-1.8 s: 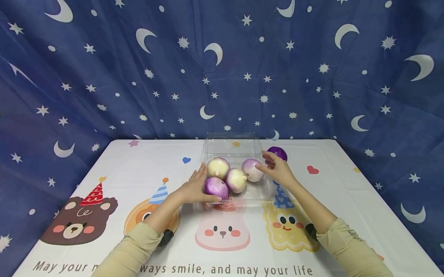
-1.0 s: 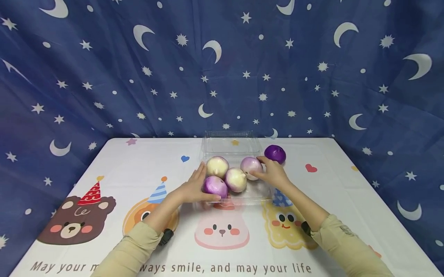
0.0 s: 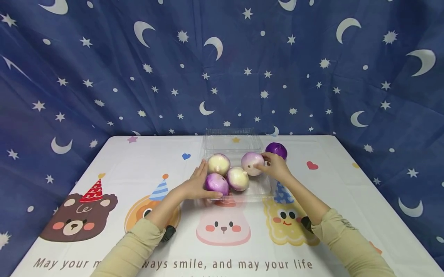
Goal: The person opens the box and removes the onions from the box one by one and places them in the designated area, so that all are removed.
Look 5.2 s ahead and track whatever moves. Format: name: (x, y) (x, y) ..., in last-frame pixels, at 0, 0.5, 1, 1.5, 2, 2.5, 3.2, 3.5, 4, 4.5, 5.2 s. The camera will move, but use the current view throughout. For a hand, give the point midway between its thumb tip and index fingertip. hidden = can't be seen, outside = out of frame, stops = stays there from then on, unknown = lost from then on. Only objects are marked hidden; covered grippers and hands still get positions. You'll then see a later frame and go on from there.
light purple onion: (253, 163) (254, 160) (259, 149) (268, 148) (278, 150) (290, 150) (303, 148) (301, 150) (300, 149) (299, 151) (297, 152)
right hand: (256, 161) (259, 157) (263, 148) (273, 147) (279, 146) (290, 146) (308, 143) (303, 147) (301, 148) (296, 149) (296, 149)

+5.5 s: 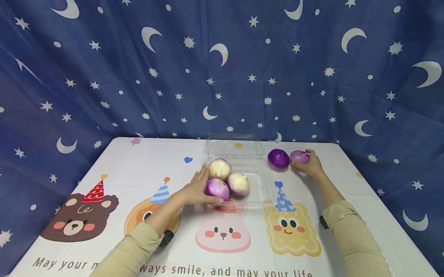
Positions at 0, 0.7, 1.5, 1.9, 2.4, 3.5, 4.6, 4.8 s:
right hand: (300, 156) (301, 155) (301, 148) (288, 148) (266, 159) (244, 176) (239, 182) (239, 183)

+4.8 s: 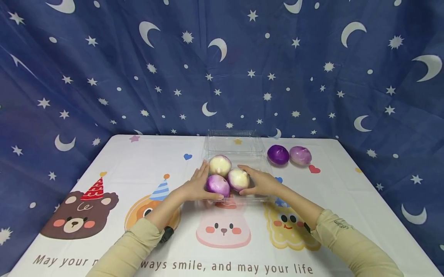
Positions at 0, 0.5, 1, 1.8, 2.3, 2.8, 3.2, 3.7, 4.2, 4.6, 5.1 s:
cream onion with purple tinge: (239, 179) (239, 180) (242, 178) (248, 167) (273, 158) (302, 150) (317, 148) (322, 147) (325, 152) (325, 155) (321, 157)
right hand: (238, 179) (239, 180) (240, 178) (248, 168) (272, 159) (302, 149) (318, 147) (323, 147) (326, 152) (326, 154) (320, 158)

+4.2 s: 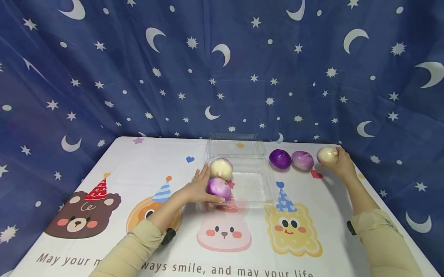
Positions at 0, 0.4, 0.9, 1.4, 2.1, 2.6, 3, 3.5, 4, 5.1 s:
right hand: (328, 157) (328, 159) (323, 162) (325, 162) (324, 157) (320, 150) (301, 145) (273, 145) (246, 154) (226, 167)

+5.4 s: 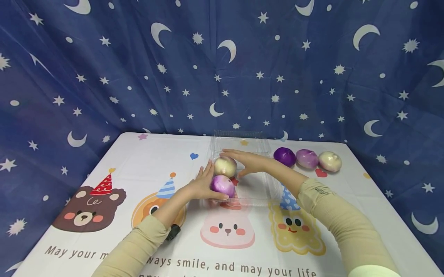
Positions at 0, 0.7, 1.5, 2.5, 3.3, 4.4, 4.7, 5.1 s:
cream white onion: (225, 166) (226, 166) (228, 165) (244, 161) (262, 160) (288, 167) (292, 170) (291, 173)
right hand: (229, 166) (228, 166) (228, 165) (243, 162) (261, 160) (287, 167) (292, 169) (292, 171)

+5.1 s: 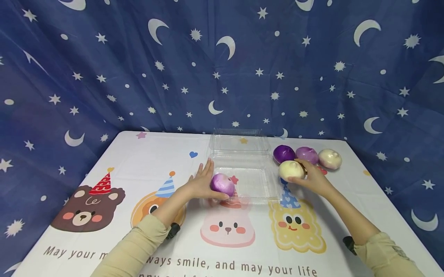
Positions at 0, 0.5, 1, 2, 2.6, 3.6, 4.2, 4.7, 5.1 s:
right hand: (292, 169) (288, 174) (290, 174) (287, 164) (269, 167) (241, 175) (227, 177) (220, 180) (218, 181)

